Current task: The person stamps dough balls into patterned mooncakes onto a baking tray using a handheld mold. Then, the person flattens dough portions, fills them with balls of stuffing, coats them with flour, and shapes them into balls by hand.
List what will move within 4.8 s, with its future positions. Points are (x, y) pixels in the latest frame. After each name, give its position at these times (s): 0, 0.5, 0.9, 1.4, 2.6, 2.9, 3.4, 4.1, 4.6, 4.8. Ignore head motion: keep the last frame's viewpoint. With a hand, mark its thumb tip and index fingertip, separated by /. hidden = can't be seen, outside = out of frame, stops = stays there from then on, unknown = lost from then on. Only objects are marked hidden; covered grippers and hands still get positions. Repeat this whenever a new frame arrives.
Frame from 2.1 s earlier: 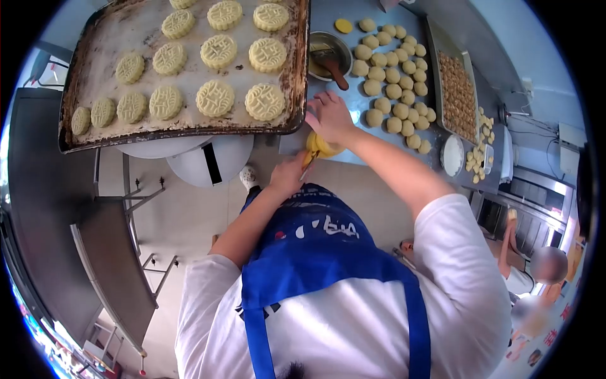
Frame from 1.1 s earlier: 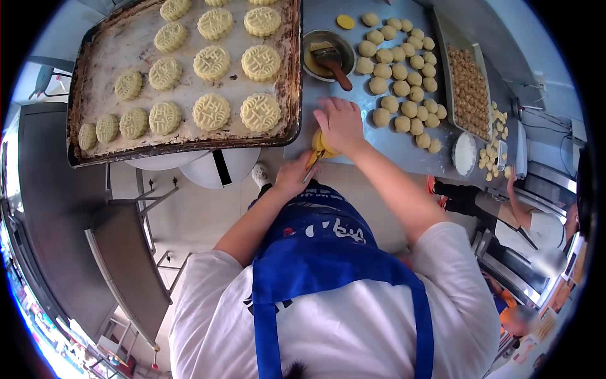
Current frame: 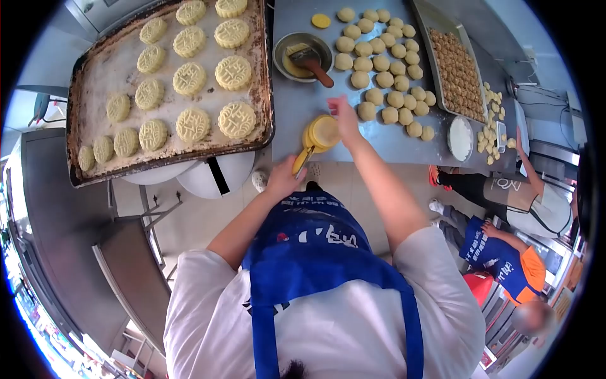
yellow mooncake mold: (321, 134) (285, 63) (90, 76) (171, 97) (307, 139) (306, 144) (303, 145) (304, 137) (307, 141) (303, 142)
round pale mooncake dough: (326, 131) (264, 107) (198, 89) (118, 76) stops
round pale mooncake dough: (366, 111) (366, 111) (366, 111) (366, 111) (314, 139) (310, 142) (311, 138) stops
left hand: (305, 171)/(298, 160) (297, 186)/(296, 157) (193, 226)/(196, 217) (198, 247)/(224, 184) (306, 179)/(297, 176) (305, 180)/(297, 177) (305, 180)/(296, 176) (300, 155)/(287, 129) (302, 152)/(293, 126) (292, 170)/(285, 154)
right hand: (340, 98)/(328, 105) (267, 136)/(252, 111) (103, 101)/(110, 101) (180, 202)/(158, 180) (309, 146)/(312, 127) (304, 131)/(299, 125) (292, 121)/(290, 106) (308, 97)/(312, 101) (305, 104)/(309, 108) (298, 118)/(302, 114)

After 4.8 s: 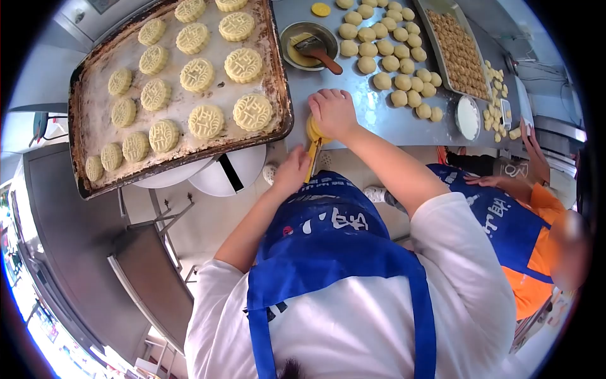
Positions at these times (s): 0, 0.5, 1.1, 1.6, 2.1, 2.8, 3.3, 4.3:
yellow mooncake mold: (317, 131) (316, 131) (327, 123) (367, 81) (71, 140) (314, 104) (334, 122) (327, 131)
round pale mooncake dough: (327, 124) (329, 122) (331, 120) hidden hidden (100, 125) stops
left hand: (308, 159)/(299, 144) (313, 163)/(311, 152) (318, 163)/(307, 152) (352, 182)/(346, 150) (224, 213)/(224, 203) (323, 193)/(329, 189) (332, 159)/(320, 154) (325, 160)/(315, 158)
right hand: (312, 106)/(315, 102) (307, 95)/(311, 83) (355, 86)/(342, 92) (332, 142)/(317, 117) (93, 156)/(100, 156) (303, 177)/(277, 159) (376, 91)/(381, 76) (316, 109)/(313, 97)

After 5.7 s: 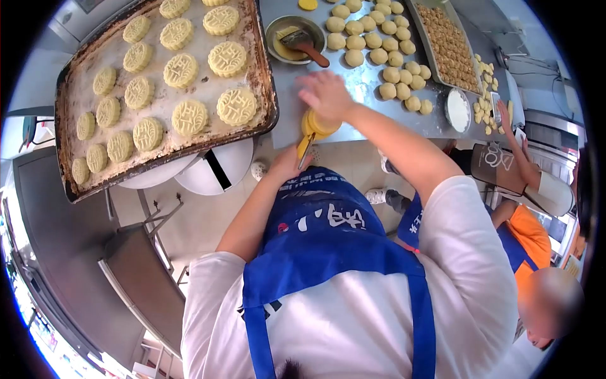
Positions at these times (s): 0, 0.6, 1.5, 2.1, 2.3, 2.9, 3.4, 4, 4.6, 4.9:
yellow mooncake mold: (318, 123) (316, 118) (328, 101) (187, 8) (122, 44) (95, 31) (73, 50) (68, 120) (181, 141) (332, 137)
round pale mooncake dough: (323, 123) (326, 118) (330, 109) hidden hidden hidden hidden (61, 168) (66, 161) (66, 161)
left hand: (311, 157)/(303, 154) (315, 157)/(310, 150) (332, 159)/(326, 155) (201, 287)/(187, 243) (158, 285)/(157, 266) (181, 279)/(176, 278) (182, 267)/(171, 263) (185, 260)/(176, 256) (186, 291)/(223, 262) (319, 211)/(307, 212)
right hand: (301, 97)/(301, 78) (310, 119)/(301, 113) (354, 75)/(347, 81) (143, 177)/(122, 156) (94, 164)/(89, 153) (62, 127)/(63, 128) (49, 139)/(51, 134) (67, 170)/(70, 167) (173, 287)/(149, 260) (349, 235)/(355, 216)

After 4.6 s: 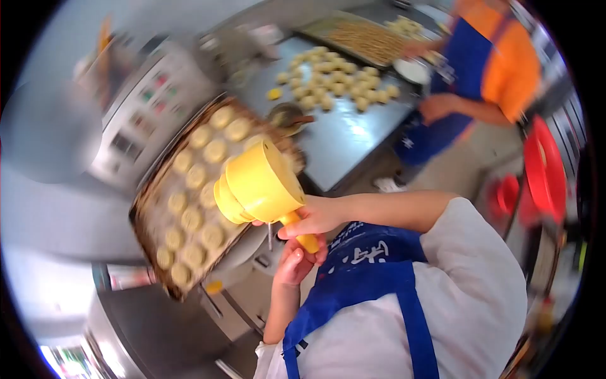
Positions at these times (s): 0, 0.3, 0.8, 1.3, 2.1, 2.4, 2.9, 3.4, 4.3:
yellow mooncake mold: (259, 185) (348, 152) (330, 130) (337, 129) stops
pale yellow dough portion: hidden hidden hidden hidden (431, 53) (431, 53) (431, 53) (430, 53) (420, 59)
left hand: (295, 250)/(317, 232) (368, 190)/(363, 198) (376, 140)/(383, 152) (505, 156)/(500, 159) (476, 86)/(473, 88) (468, 80)/(463, 80) (431, 68)/(429, 65) (423, 67)/(420, 65) (413, 68)/(413, 66)
right hand: (283, 235)/(262, 226) (402, 193)/(399, 184) (497, 192)/(496, 187) (518, 161)/(517, 160) (476, 79)/(471, 77) (448, 71)/(438, 65) (450, 64)/(439, 59) (435, 50)/(429, 47) (424, 57)/(418, 52)

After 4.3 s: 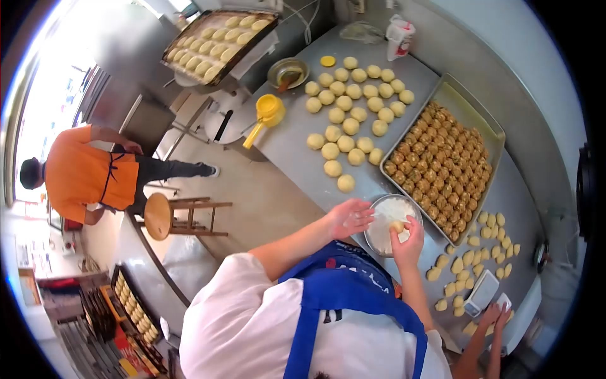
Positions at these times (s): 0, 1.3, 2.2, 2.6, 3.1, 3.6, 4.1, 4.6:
pale yellow dough portion: (400, 230) (428, 224) (402, 202) (432, 207) (431, 232) (434, 218) (423, 213) (419, 214)
brown stuffing ball: hidden hidden (477, 124) (448, 210) (445, 234) (448, 225) (436, 217) hidden
left hand: (359, 199)/(370, 205) (440, 176)/(456, 211) (418, 191)/(418, 189) (445, 204)/(447, 204) (444, 223)/(449, 227) (444, 212)/(453, 213) (438, 218)/(444, 206) (433, 222)/(441, 205)
right hand: (394, 230)/(404, 221) (452, 195)/(448, 187) (474, 124)/(480, 124) (448, 213)/(460, 193) (436, 235)/(454, 214) (453, 229)/(456, 215) (444, 218)/(439, 203) (446, 219)/(440, 208)

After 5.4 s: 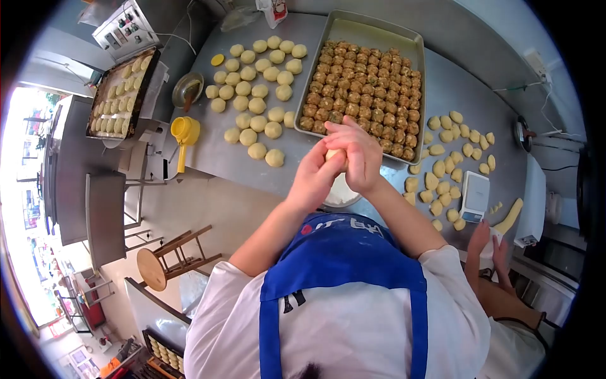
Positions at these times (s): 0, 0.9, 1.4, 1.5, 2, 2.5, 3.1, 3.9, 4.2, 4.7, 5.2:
pale yellow dough portion: (335, 157) (281, 166) (274, 158) stops
pale yellow dough portion: (410, 198) (410, 198) (410, 198) (410, 198) (405, 201) (326, 179) (332, 159) (338, 136) (320, 144) (317, 158) (312, 158)
brown stuffing ball: hidden hidden hidden hidden hidden hidden hidden hidden (388, 36) (365, 73) (310, 161)
left hand: (335, 152)/(337, 130) (256, 143)/(282, 149) (286, 134)/(301, 138) (331, 148)/(352, 165) (309, 154)/(324, 159) (330, 159)/(345, 162) (310, 131)/(354, 137) (328, 123)/(337, 125) (312, 134)/(320, 136) (314, 153)/(325, 151) (294, 155)/(310, 149)
right hand: (348, 148)/(330, 142) (283, 167)/(283, 145) (335, 196)/(336, 178) (329, 201)/(328, 180) (402, 201)/(412, 199) (329, 192)/(334, 173) (329, 157)/(325, 134) (386, 42)/(397, 47) (377, 38)/(385, 39) (313, 179)/(301, 147) (306, 172)/(302, 145)

